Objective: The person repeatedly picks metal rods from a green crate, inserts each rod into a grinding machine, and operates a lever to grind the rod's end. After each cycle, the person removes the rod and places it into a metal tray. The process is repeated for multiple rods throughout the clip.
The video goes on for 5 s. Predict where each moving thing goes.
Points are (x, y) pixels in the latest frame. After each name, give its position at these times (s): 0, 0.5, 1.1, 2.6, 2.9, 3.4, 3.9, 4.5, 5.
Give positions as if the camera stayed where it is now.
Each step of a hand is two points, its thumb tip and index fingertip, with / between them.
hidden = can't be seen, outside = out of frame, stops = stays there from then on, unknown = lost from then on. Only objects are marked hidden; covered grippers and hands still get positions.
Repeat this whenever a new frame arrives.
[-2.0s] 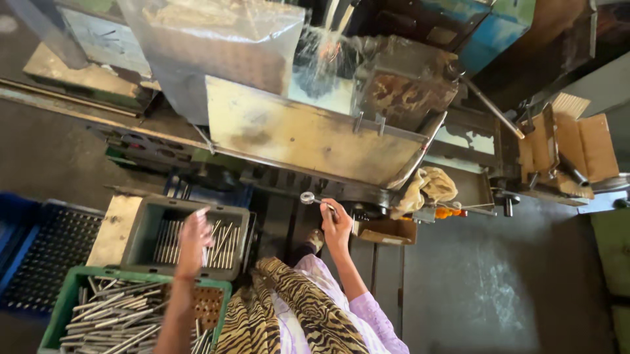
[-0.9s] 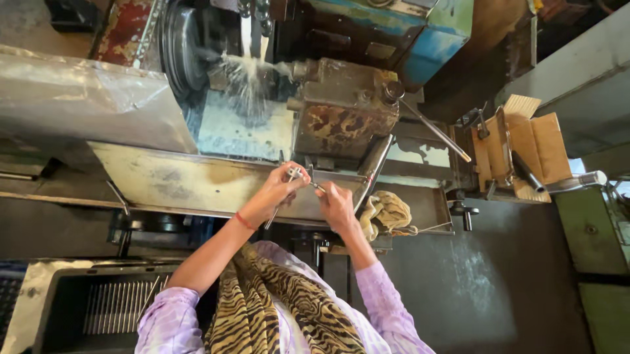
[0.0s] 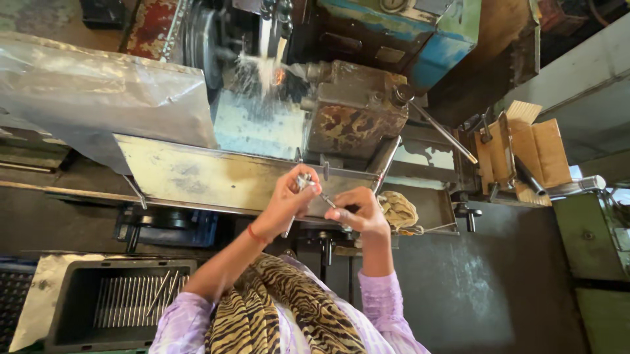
steel rod: (292, 214) (281, 212) (265, 141) (264, 143) (269, 142) (285, 89) (284, 81) (282, 79) (280, 72)
metal ring clamp with screw: (308, 184) (296, 185) (262, 111) (259, 114) (267, 113) hidden hidden hidden hidden
long metal lever: (444, 132) (444, 132) (444, 132) (444, 132) (444, 132) (441, 123) (440, 120) stops
left hand: (316, 185)/(313, 182) (310, 187)/(305, 186) (260, 92)/(258, 117) (258, 97)/(255, 106) (268, 96)/(262, 108) (285, 51)/(274, 48) (281, 39)/(266, 42) (277, 37)/(277, 44) (276, 42)/(264, 37)
right hand: (332, 218)/(332, 215) (329, 205)/(329, 209) (364, 122)/(357, 136) (352, 125)/(348, 140) (347, 126)/(346, 139) (469, 119)/(477, 130) (470, 115)/(467, 131) (472, 115)/(467, 132) (468, 123)/(464, 140)

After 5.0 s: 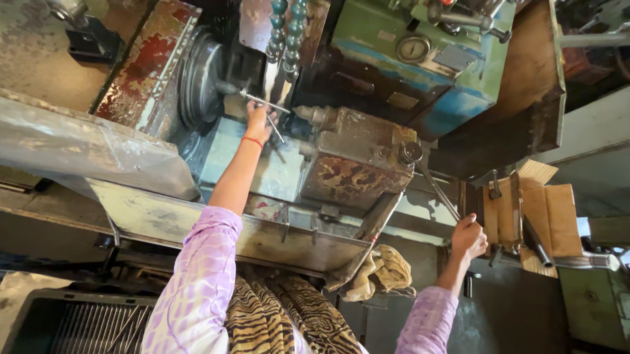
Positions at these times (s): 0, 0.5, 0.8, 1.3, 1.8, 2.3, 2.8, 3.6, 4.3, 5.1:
steel rod: (273, 126) (278, 105) (288, 103) (276, 106) (272, 107) (269, 101) (267, 102) (238, 133) hidden hidden
steel rod: (266, 102) (289, 103) (277, 107) (269, 112) (264, 114) (260, 109) (258, 110) (189, 236) (126, 337) outside
metal ring clamp with screw: hidden (258, 87) (269, 88) (255, 97) (249, 98) (244, 94) (243, 94) (214, 129) hidden hidden
metal ring clamp with screw: (244, 92) (271, 83) (257, 91) (247, 101) (239, 101) (235, 99) (233, 100) (182, 206) (108, 328) outside
long metal lever: (440, 193) (443, 189) (443, 187) (444, 189) (442, 188) (441, 192) (447, 198) (446, 208) stops
small metal snap gauge: hidden hidden hidden hidden hidden hidden hidden hidden (216, 322) outside
left hand: (271, 95)/(260, 87) (287, 88)/(273, 80) (287, 89)/(271, 82) (277, 92)/(257, 88) (270, 92)/(249, 90) (263, 87)/(242, 85) (264, 87)/(242, 81) (187, 225)/(179, 238) outside/(64, 334) outside
right hand: (475, 208)/(469, 223) (485, 201)/(477, 214) (485, 201)/(477, 215) (486, 202)/(477, 216) (481, 203)/(476, 216) (472, 207)/(468, 219) (471, 221)/(475, 225) (383, 317)/(371, 310) (219, 331)/(214, 316) outside

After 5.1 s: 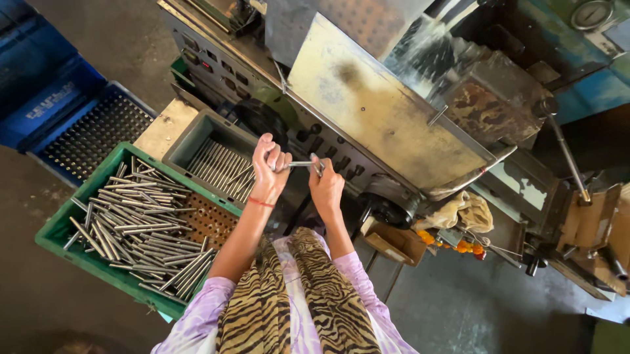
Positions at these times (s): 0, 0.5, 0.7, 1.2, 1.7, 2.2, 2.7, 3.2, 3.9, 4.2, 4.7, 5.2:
steel rod: (295, 164) (309, 164) (310, 171) (273, 160) (274, 165) (240, 163) (233, 163) (256, 166) hidden hidden hidden hidden
steel rod: hidden hidden hidden hidden hidden hidden hidden hidden hidden hidden (188, 248) (276, 203)
metal ring clamp with screw: (269, 160) (281, 165) (280, 154) (244, 136) (272, 146) (242, 159) (234, 158) (277, 115) (309, 159) (307, 167) (295, 172) (284, 172)
small metal snap gauge: (317, 165) (308, 173) (309, 172) (459, 134) hidden hidden hidden hidden hidden hidden hidden hidden
left hand: (271, 144)/(267, 144) (280, 140)/(276, 150) (296, 151)/(286, 152) (258, 123)/(261, 136) (284, 141)/(280, 152) (254, 146)/(246, 162) (241, 143)/(238, 161) (266, 157)/(258, 159) (208, 225)/(203, 228) (215, 239)/(208, 228) (196, 216)/(196, 216) (288, 178)/(287, 165)
right hand: (312, 161)/(317, 164) (308, 169)/(313, 167) (309, 164)/(314, 173) (456, 122)/(459, 135) (314, 154)/(308, 158) (278, 152)/(270, 159) (263, 151)/(257, 152) (291, 125)/(292, 127) (321, 167)/(324, 164) (318, 176)/(321, 172) (307, 180)/(310, 175) (305, 181)/(305, 175)

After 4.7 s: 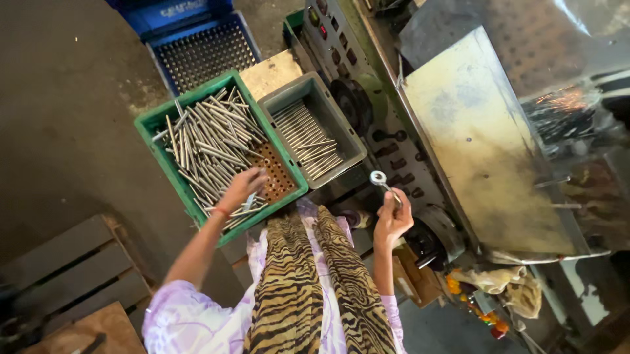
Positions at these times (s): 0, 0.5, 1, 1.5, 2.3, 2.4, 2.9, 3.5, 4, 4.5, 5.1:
steel rod: hidden hidden hidden hidden hidden hidden hidden outside (629, 92) outside (629, 85)
steel rod: (250, 200) (346, 196) (368, 185) (371, 195) (407, 206) (410, 202) (466, 194) (551, 122) (560, 114) (606, 112) (585, 93)
metal ring clamp with screw: hidden hidden hidden hidden hidden hidden hidden outside outside outside (626, 63)
metal ring clamp with screw: (380, 180) (372, 176) (384, 194) (393, 208) (443, 219) (448, 213) (573, 186) hidden hidden outside outside
left hand: (270, 175)/(268, 175) (374, 184)/(378, 171) (393, 204)/(394, 191) (403, 221)/(404, 207) (449, 237)/(451, 226) (455, 228)/(456, 217) (577, 195)/(574, 192) outside outside outside outside
right hand: (388, 194)/(393, 190) (390, 195)/(390, 189) (410, 212)/(391, 214) (403, 234)/(408, 228) (445, 265)/(449, 275) (453, 254)/(455, 268) (568, 220)/(558, 227) outside outside outside outside

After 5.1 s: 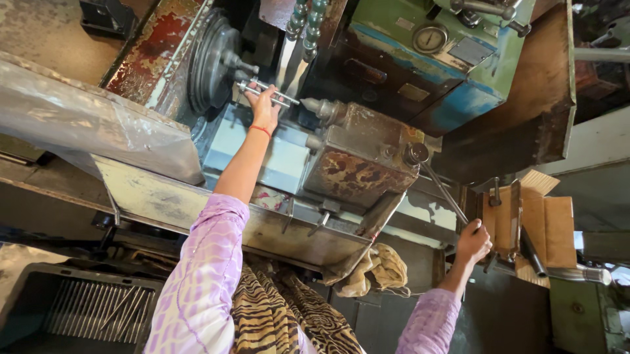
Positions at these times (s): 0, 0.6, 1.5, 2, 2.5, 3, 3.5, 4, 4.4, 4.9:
steel rod: (268, 97) (271, 92) (94, 322) outside outside outside outside outside outside outside
metal ring clamp with screw: (244, 86) (247, 68) (70, 304) outside outside outside outside outside outside outside
long metal lever: (446, 193) (450, 205) stops
small metal snap gauge: hidden hidden (291, 238) outside outside outside outside outside outside (273, 292)
left hand: (274, 77)/(254, 72) (268, 61)/(261, 70) (49, 294)/(75, 289) outside outside outside outside outside outside outside
right hand: (480, 214)/(474, 225) (410, 294)/(398, 295) (290, 231)/(301, 238) outside outside outside outside outside outside (262, 288)/(273, 285)

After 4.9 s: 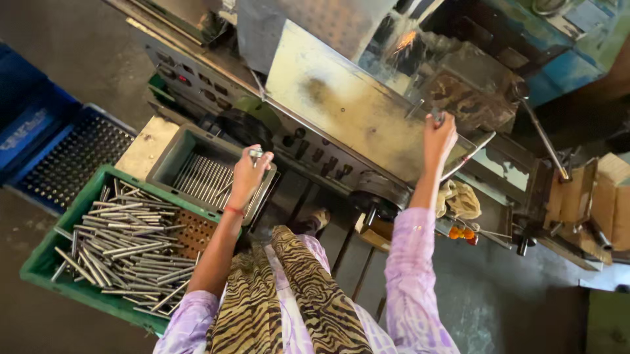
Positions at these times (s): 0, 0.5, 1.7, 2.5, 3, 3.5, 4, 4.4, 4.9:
steel rod: (263, 162) (248, 182) hidden hidden hidden hidden hidden hidden hidden
steel rod: hidden hidden hidden (176, 199) (254, 207) (272, 214) (282, 182) (303, 184) (340, 161)
metal ring clamp with screw: (256, 154) (245, 168) (294, 153) (269, 189) (263, 177) (281, 209) (289, 177) (312, 178) (349, 154)
left hand: (271, 149)/(265, 144) (258, 156)/(255, 173) (222, 189)/(217, 178) (175, 211)/(174, 209) (259, 188)/(260, 170) (278, 218)/(279, 199) (297, 186)/(293, 175) (322, 186)/(317, 172) (357, 163)/(356, 151)
right hand: (429, 111)/(437, 112) (279, 162)/(275, 174) (309, 160)/(311, 157) (282, 192)/(283, 188) (285, 186)/(283, 179) (299, 197)/(289, 210) (311, 192)/(314, 186) (335, 195)/(334, 190) (369, 187)/(381, 196)

